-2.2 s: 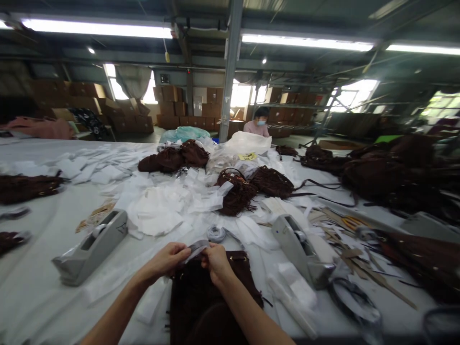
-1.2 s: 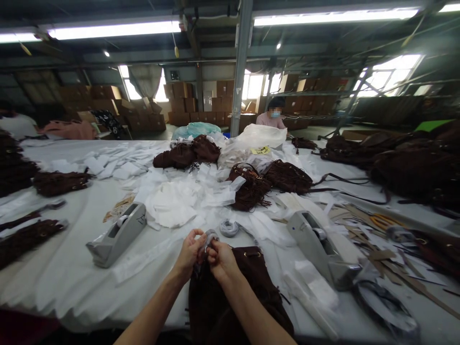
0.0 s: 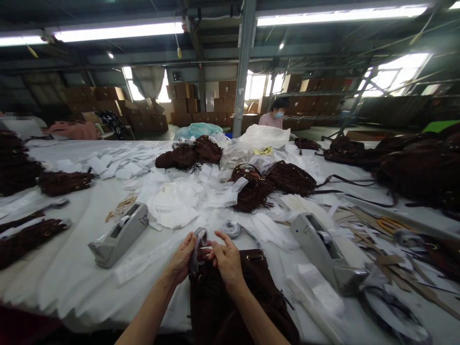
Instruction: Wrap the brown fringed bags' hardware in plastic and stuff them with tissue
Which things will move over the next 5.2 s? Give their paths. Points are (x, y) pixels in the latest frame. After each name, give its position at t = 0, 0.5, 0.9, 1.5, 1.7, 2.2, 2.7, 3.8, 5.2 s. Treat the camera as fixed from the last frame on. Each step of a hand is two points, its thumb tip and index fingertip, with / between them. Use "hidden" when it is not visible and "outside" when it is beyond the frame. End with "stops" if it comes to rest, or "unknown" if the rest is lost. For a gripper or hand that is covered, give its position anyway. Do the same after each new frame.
coiled strap wrapped in clear plastic: (198, 247) (209, 248) (214, 246) (214, 250) (215, 250) (216, 253) (220, 252) (217, 255) (211, 259)
left hand: (200, 235)/(202, 236) (213, 243)/(207, 247) (216, 248)/(208, 250) (218, 250)/(213, 258) (219, 251)/(213, 259) (215, 249)/(211, 258) (219, 249)/(216, 257) (217, 257)/(215, 263) (211, 260)/(210, 264)
right hand: (211, 239)/(212, 233) (211, 238)/(214, 251) (212, 240)/(213, 251) (219, 241)/(218, 248) (220, 242)/(220, 249) (217, 250)/(215, 256) (220, 249)/(218, 257) (218, 261)/(213, 261) (314, 306)/(314, 300)

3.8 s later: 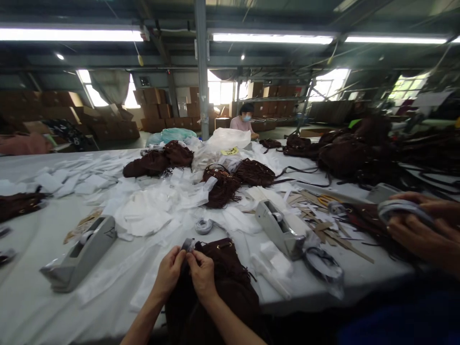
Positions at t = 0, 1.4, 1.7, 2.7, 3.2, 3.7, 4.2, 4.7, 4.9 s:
coiled strap wrapped in clear plastic: (188, 247) (183, 253) (184, 255) (183, 250) (183, 248) (175, 246) (179, 249) (189, 254) (188, 250)
brown cardboard strip: hidden hidden hidden (332, 237) (290, 233) (241, 228) (190, 247) hidden hidden
right hand: (187, 251)/(184, 253) (271, 271)/(271, 267) (262, 252)/(261, 247) (332, 228)/(334, 239) unknown

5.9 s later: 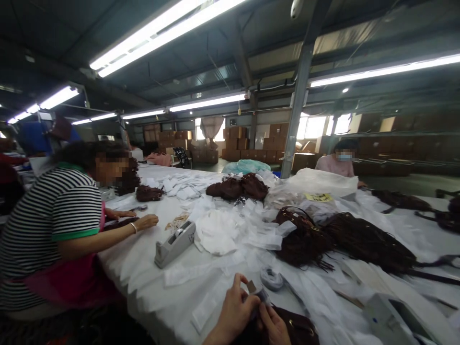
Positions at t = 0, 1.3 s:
left hand: (254, 299)/(251, 288) (254, 301)/(254, 318)

